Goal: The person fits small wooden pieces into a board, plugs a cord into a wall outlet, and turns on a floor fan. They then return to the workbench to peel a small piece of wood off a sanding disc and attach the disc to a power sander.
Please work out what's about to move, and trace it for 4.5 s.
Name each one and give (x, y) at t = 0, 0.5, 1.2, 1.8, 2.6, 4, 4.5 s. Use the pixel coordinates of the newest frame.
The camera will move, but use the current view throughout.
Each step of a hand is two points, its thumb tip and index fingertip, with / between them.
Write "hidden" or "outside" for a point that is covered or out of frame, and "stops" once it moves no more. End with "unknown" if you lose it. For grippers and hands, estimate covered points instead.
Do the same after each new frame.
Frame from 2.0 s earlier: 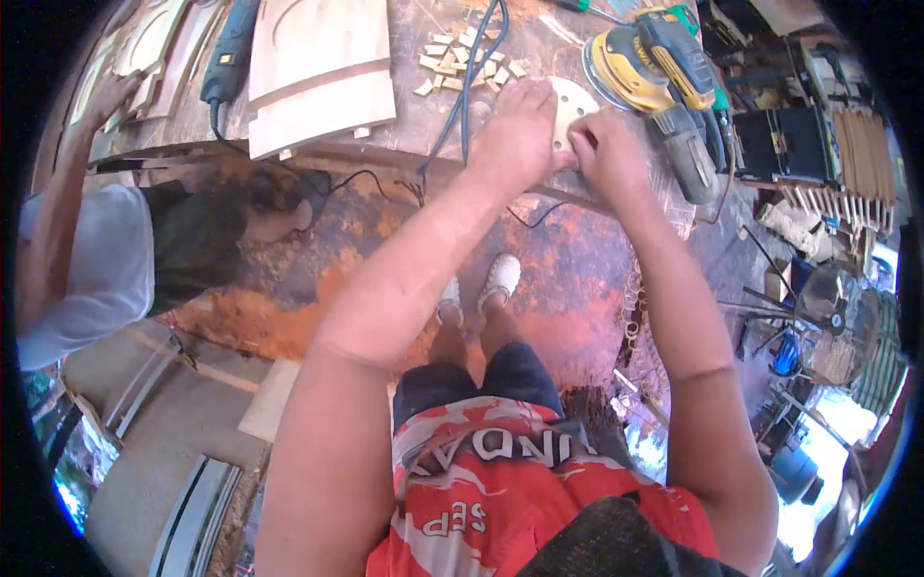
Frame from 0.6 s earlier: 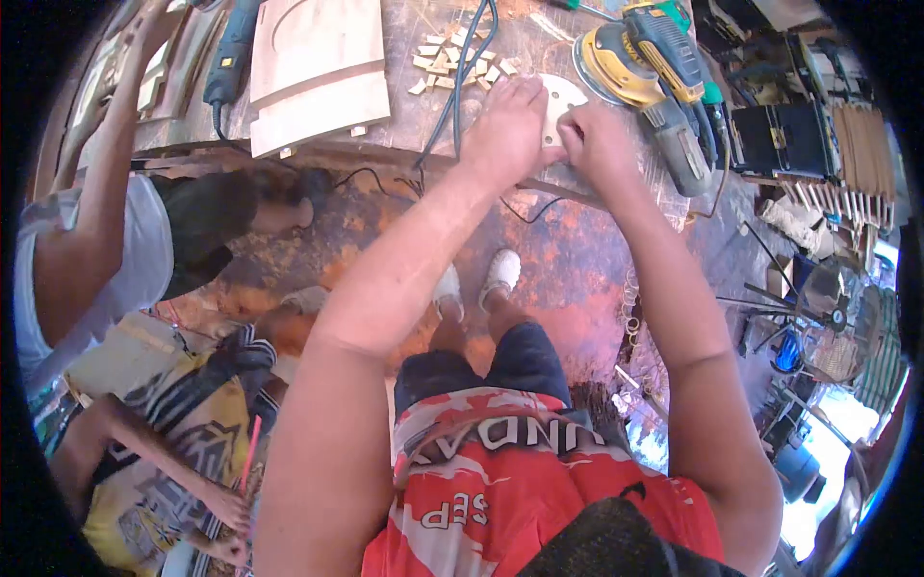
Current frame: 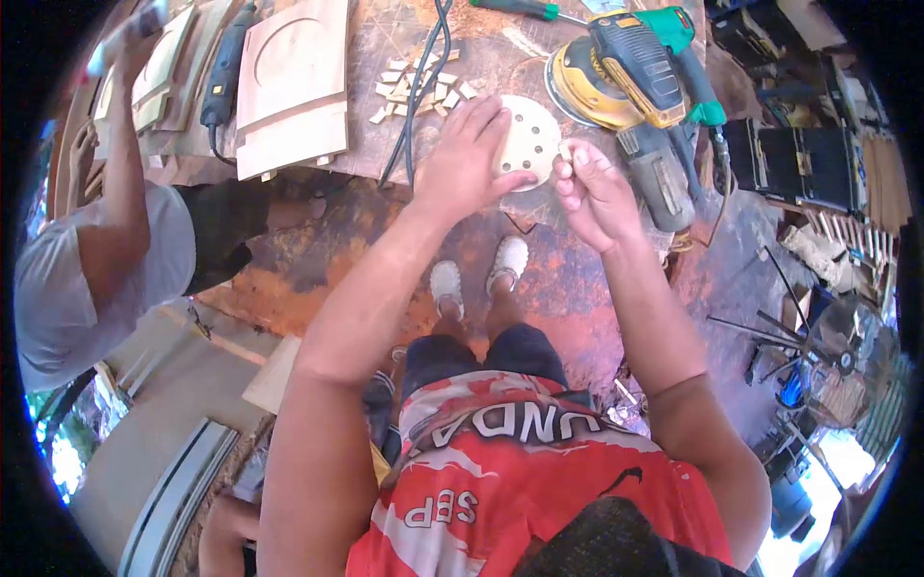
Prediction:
small wooden piece: (564, 150) (532, 138) hidden hidden hidden hidden hidden
right hand: (581, 147)/(563, 142) (535, 143)/(533, 136) (512, 137)/(514, 130) (518, 139)/(522, 131) (520, 136)/(523, 130) (516, 133)/(519, 126) (514, 127)/(519, 125)

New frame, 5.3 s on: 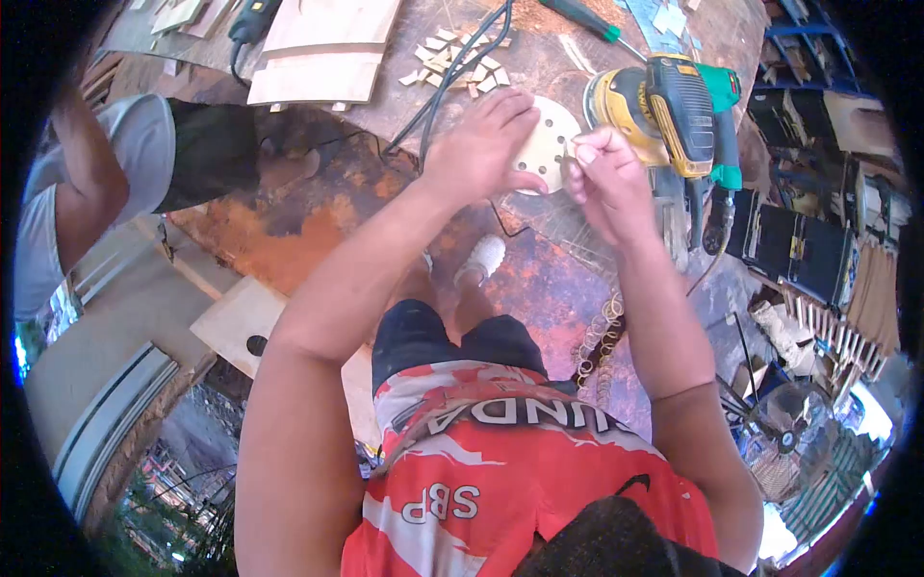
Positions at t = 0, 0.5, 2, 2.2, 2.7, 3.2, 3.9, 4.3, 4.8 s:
left hand: (537, 181)/(537, 109) (538, 171)/(539, 116) (546, 173)/(543, 111) (537, 182)/(546, 120) (537, 194)/(549, 112) (535, 193)/(534, 129) stops
right hand: (580, 145)/(579, 143) (582, 143)/(576, 139) (576, 141)/(580, 139) (583, 140)/(583, 138) (601, 141)/(593, 134) (554, 154)/(560, 149) (550, 152)/(556, 147) (555, 157)/(561, 150) (548, 148)/(555, 142)

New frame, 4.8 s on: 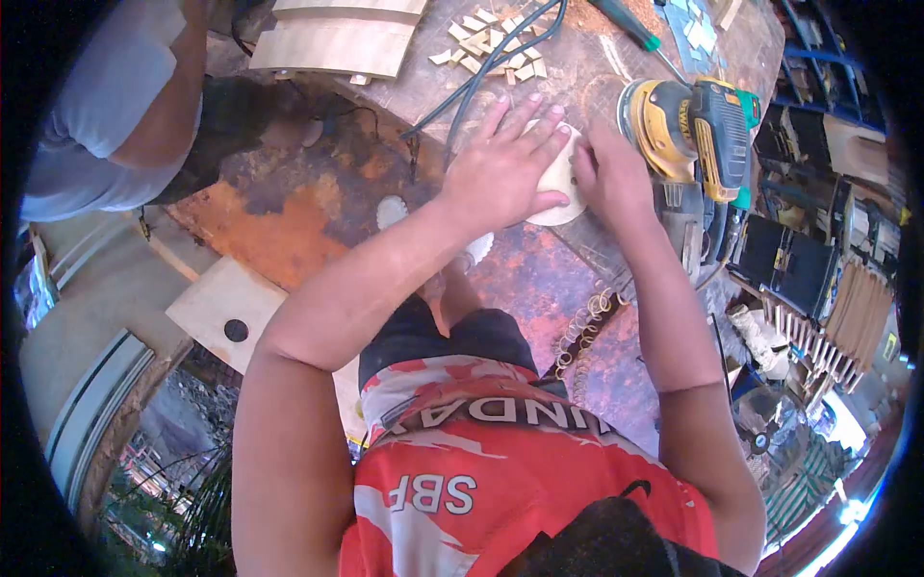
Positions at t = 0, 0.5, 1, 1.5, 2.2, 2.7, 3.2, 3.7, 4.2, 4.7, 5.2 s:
small wooden piece: hidden hidden hidden hidden (628, 205) (604, 225) (595, 207) (597, 198) (586, 176) hidden hidden
left hand: (562, 195)/(568, 128) (563, 195)/(567, 128) (564, 196)/(570, 128) (565, 197)/(571, 130) (616, 217)/(629, 188) (593, 213)/(595, 206) (582, 192)/(594, 188) (577, 188)/(583, 195) (571, 184)/(574, 154) (566, 193)/(574, 135) unknown
right hand: (582, 152)/(591, 147) (585, 159)/(593, 155) (587, 161)/(597, 159) (587, 160)/(595, 155) (652, 203)/(635, 193) (623, 225)/(617, 207) (600, 218)/(598, 194) (593, 210)/(600, 191) (588, 186)/(597, 176) (581, 162)/(592, 162) (585, 159)/(596, 159)

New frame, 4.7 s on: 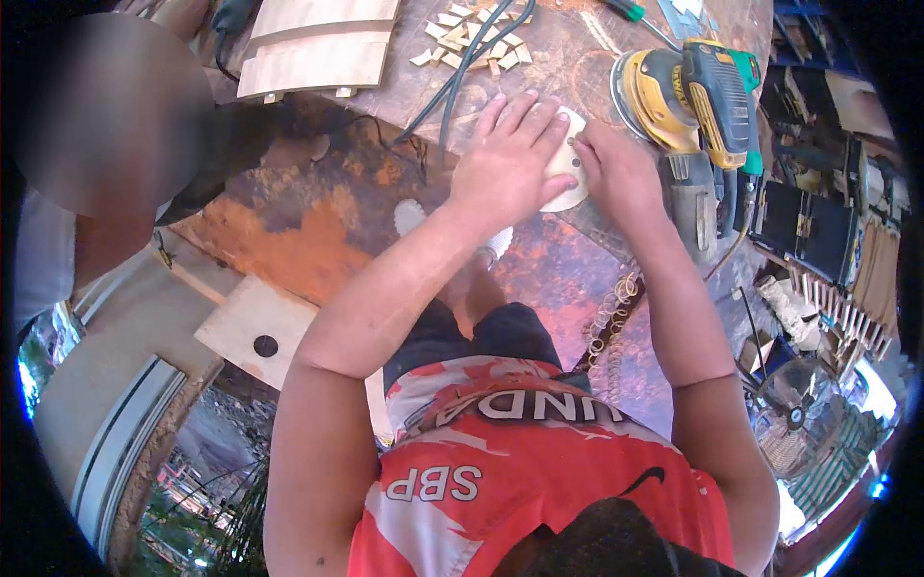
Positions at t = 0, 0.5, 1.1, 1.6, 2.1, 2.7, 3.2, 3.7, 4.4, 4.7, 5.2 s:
small wooden piece: hidden hidden hidden (491, 176) (266, 37) (277, 44) (276, 45) (270, 45) (482, 90) (589, 144) (513, 138)
right hand: (579, 143)/(590, 142) (582, 140)/(594, 139) (580, 136)/(591, 136) (497, 181)/(509, 157) (619, 193)/(627, 173) (627, 201)/(632, 192) (625, 202)/(630, 194) (624, 202)/(629, 195) (624, 201)/(629, 193) (622, 204)/(630, 193) (695, 78)/(718, 33)

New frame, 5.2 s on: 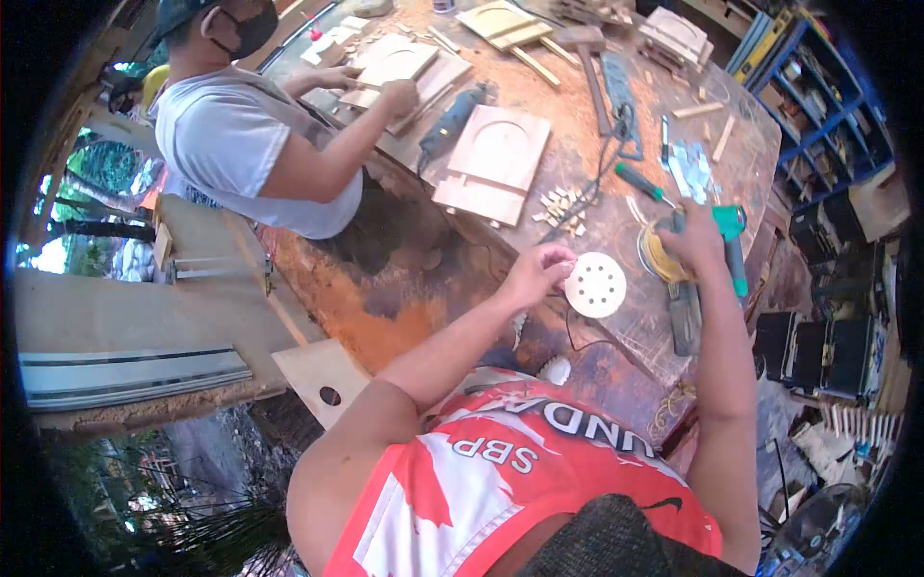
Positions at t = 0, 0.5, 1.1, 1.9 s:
small wooden piece: (575, 263) (623, 182) (726, 242) (665, 242)
yellow and black power sander: (676, 248) (694, 245) (758, 297) (711, 272)
left hand: (571, 262)/(576, 259) (618, 181)/(624, 180) (719, 237)/(723, 234) (658, 239)/(662, 235)
right hand: (671, 231)/(687, 199) (715, 255)/(747, 222) (780, 328)/(811, 293) (732, 291)/(755, 248)

